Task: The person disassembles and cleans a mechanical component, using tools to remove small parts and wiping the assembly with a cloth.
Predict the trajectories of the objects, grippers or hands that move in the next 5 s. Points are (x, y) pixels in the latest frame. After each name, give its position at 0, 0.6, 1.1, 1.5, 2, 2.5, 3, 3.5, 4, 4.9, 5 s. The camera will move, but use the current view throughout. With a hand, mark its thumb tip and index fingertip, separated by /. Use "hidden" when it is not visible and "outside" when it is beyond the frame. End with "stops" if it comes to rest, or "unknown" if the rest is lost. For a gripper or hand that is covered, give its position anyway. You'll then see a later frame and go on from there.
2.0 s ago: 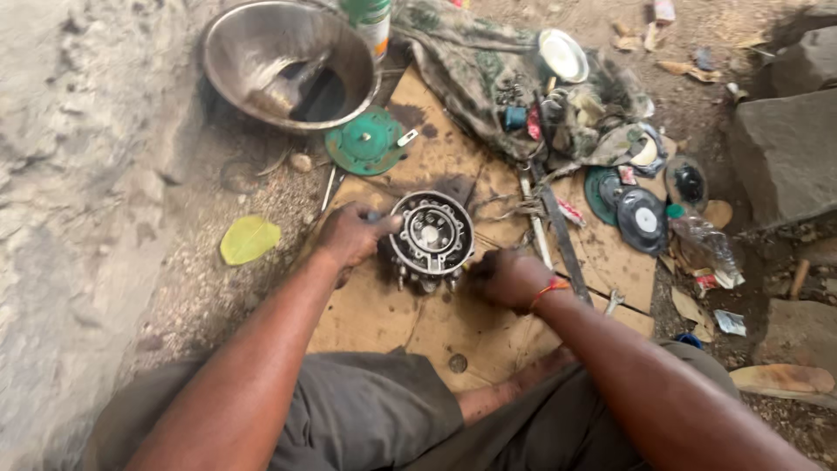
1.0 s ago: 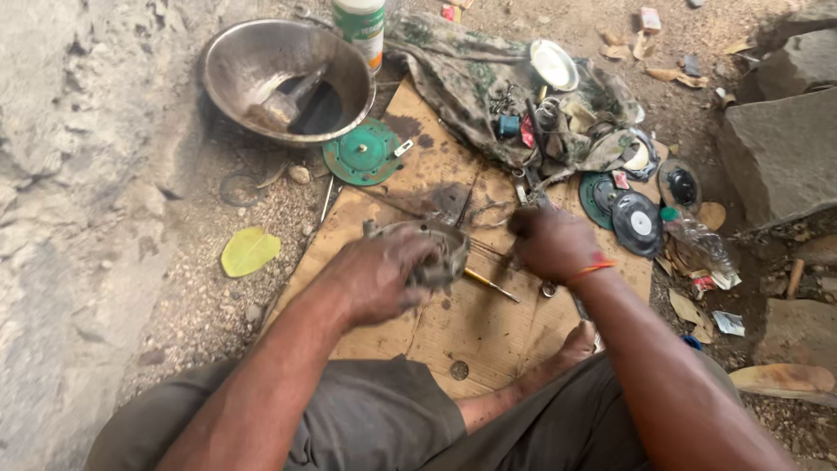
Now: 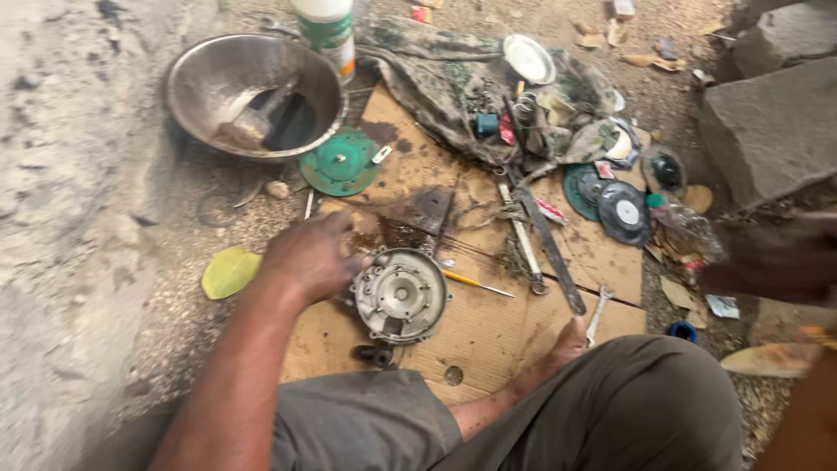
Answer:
round metal housing: (400, 294) (402, 292) (399, 283) (404, 267) (430, 274) (425, 249) (410, 281) (410, 281) (410, 281) (423, 271) (421, 268)
dark maroon rag: hidden (491, 253) (421, 257) (432, 241) (478, 224) (474, 251) (492, 257) (451, 308) (423, 256) (456, 243) (441, 248)
left hand: (370, 262)/(348, 219) (378, 264)/(356, 262) (409, 298)/(377, 248) (432, 319)/(380, 240) (426, 315)/(397, 245) (418, 300)/(393, 246) (383, 202)/(377, 185) (378, 234)/(459, 231) (371, 195)/(407, 211) (400, 302)/(389, 233) (404, 295)/(392, 233)
right hand: (780, 159)/(749, 178) (494, 227)/(502, 206) (429, 269)/(427, 255) (427, 277)/(434, 229) (468, 231)/(463, 223) (419, 282)/(410, 276) (514, 217)/(494, 201) (462, 210)/(447, 217) (432, 233)/(413, 223) (467, 256)/(447, 245) (448, 256)/(434, 239)

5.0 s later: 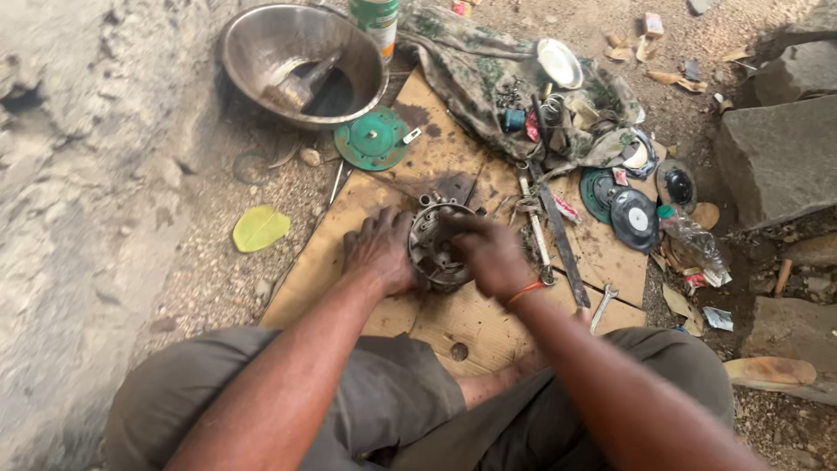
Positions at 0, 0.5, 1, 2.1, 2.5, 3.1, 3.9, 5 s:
round metal housing: (441, 245) (432, 243) (437, 242) (440, 240) (438, 241) (438, 246) (440, 242) (435, 267)
dark maroon rag: (454, 232) (449, 217) (454, 216) (463, 242) (445, 244) (458, 229) (491, 235) (462, 318)
left hand: (413, 275)/(406, 214) (418, 289)/(403, 214) (433, 288)/(403, 211) (408, 276)/(405, 206) (423, 285)/(409, 209) (409, 273)/(409, 204) (437, 265)/(411, 189) (461, 338)/(457, 312)
right hand: (460, 241)/(448, 222) (453, 225)/(446, 213) (463, 250)/(449, 214) (467, 245)/(462, 241) (450, 266)/(440, 252) (459, 258)/(449, 243) (503, 192)/(482, 200) (648, 233)/(660, 249)

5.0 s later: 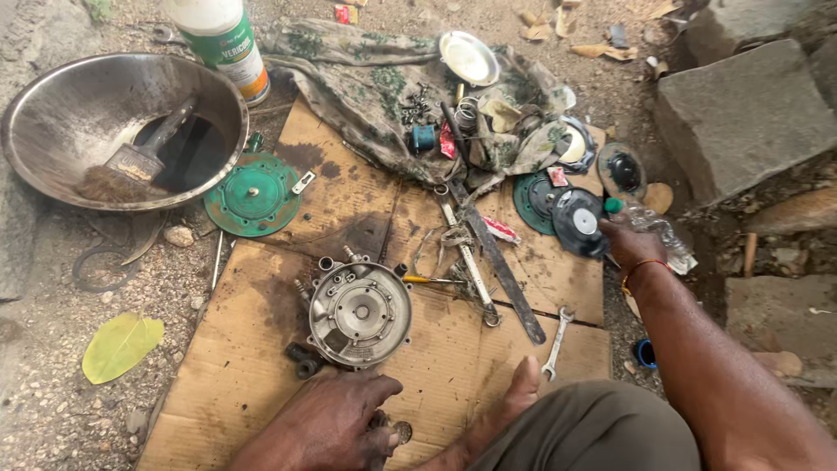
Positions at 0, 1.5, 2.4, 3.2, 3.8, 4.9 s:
dark maroon rag: (379, 429) (324, 467) stops
black rubber diaphragm with silver center: (582, 222) (330, 320) (332, 313) (350, 276) (303, 309) (417, 240)
left hand: (389, 445)/(387, 398) (285, 308)/(315, 289) (268, 297)/(290, 284) (222, 275)/(283, 299) (254, 295)/(283, 276) (284, 286)/(287, 280)
right hand: (602, 225)/(619, 238) (393, 279)/(389, 270) (401, 279)/(394, 266) (375, 297)/(388, 283) (407, 269)/(384, 247) (451, 221)/(444, 206)

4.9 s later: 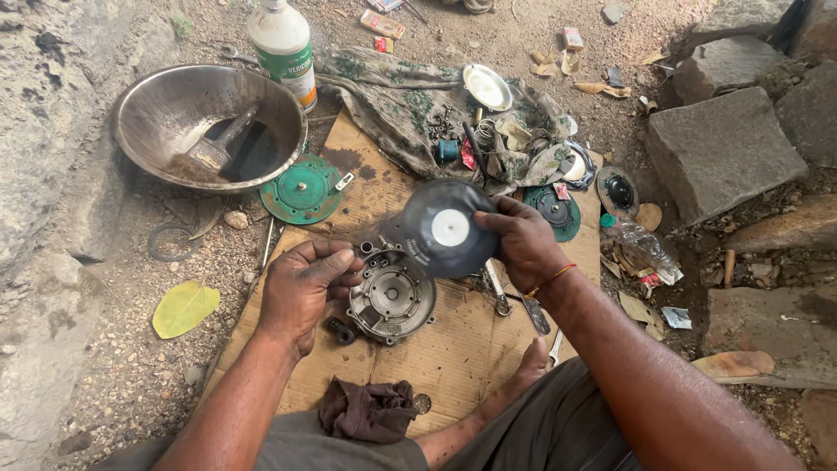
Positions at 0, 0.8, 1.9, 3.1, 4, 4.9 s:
round metal housing: (391, 296) (391, 296) (391, 296) (395, 312) (394, 307) (384, 328)
dark maroon rag: (368, 409) (368, 409) (408, 407) stops
black rubber diaphragm with silver center: (450, 228) (567, 276) (567, 268) stops
long silver ring wrench: (496, 288) (496, 288) (496, 288) (496, 288) (496, 288) (487, 238)
left hand: (348, 253)/(347, 252) (339, 249)/(337, 242) (407, 438)/(396, 411) (384, 366)/(356, 363) (356, 279)/(339, 269) (349, 310)/(342, 283)
right hand: (478, 213)/(472, 202) (594, 268)/(595, 266) (385, 359)/(394, 341) (423, 324)/(434, 275) (491, 195)/(490, 192) (485, 271)/(517, 271)

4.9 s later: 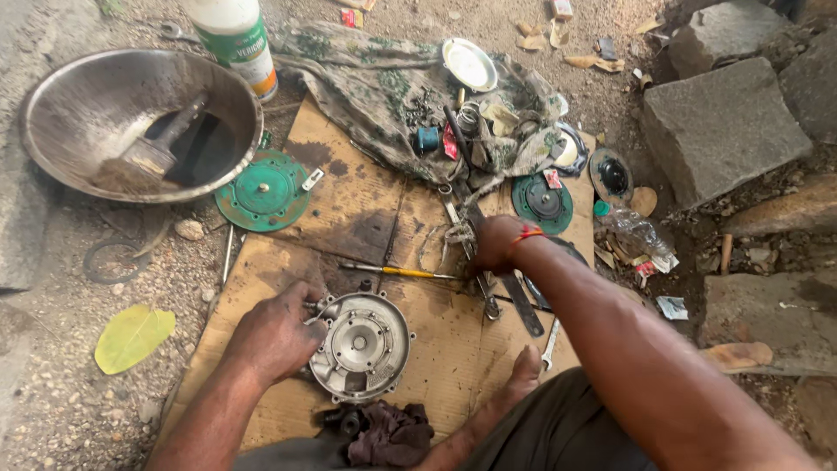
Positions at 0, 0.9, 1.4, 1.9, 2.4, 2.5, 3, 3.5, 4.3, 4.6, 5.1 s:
long flat metal file: (519, 298) (519, 298) (519, 298) (519, 298) (519, 298) (519, 298) (519, 298) (503, 269) (538, 293) (589, 323) (554, 236)
small silver metal lever: hidden hidden hidden (363, 157) (368, 168) (360, 178) (303, 247) (319, 252) (313, 263) (309, 267) (300, 282)
long silver ring wrench: (468, 253) (451, 271) stops
left hand: (319, 329)/(312, 297) (333, 325)/(314, 300) (328, 315)/(298, 302) (323, 310)/(296, 293) (284, 259)/(275, 252) (280, 248)/(261, 218) (293, 264)/(301, 262) (308, 272)/(315, 271) (310, 279)/(312, 277) (296, 287)/(307, 287) (297, 299)/(298, 276)
right hand: (467, 277)/(501, 276) (530, 226)/(535, 228) (395, 248)/(404, 200) (419, 198)/(419, 182) (386, 182)/(392, 176) (376, 201)/(374, 195) (474, 188)/(480, 184) (489, 241)/(511, 242) (558, 306)/(561, 316) (641, 360)/(627, 339) (532, 254)/(524, 235)

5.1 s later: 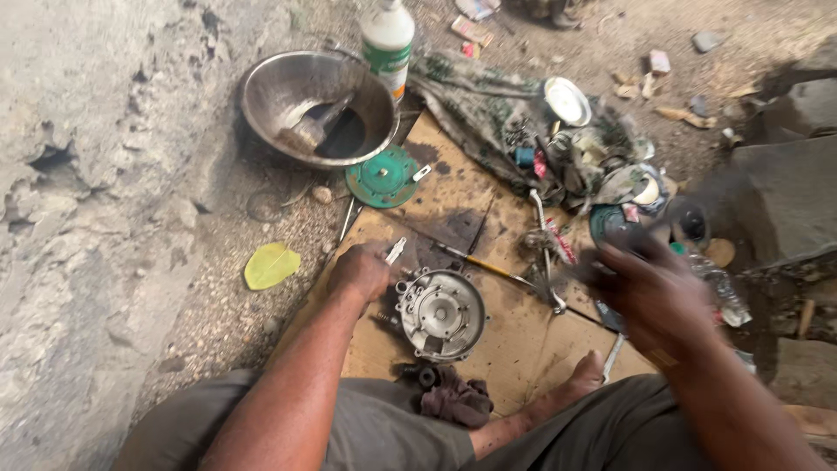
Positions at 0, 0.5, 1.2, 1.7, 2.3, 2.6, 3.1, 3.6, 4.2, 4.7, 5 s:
long flat metal file: (647, 229) (487, 156) (489, 157) (487, 159) (493, 164) (492, 161) (483, 180) (487, 164) stops
right hand: (616, 253)/(608, 238) (441, 206)/(450, 195) (441, 205)/(452, 197) (430, 217)/(436, 206) (433, 213)/(438, 205) (429, 214)/(431, 209) (420, 216)/(422, 209) (415, 221)/(420, 211) (414, 224)/(419, 219) stops

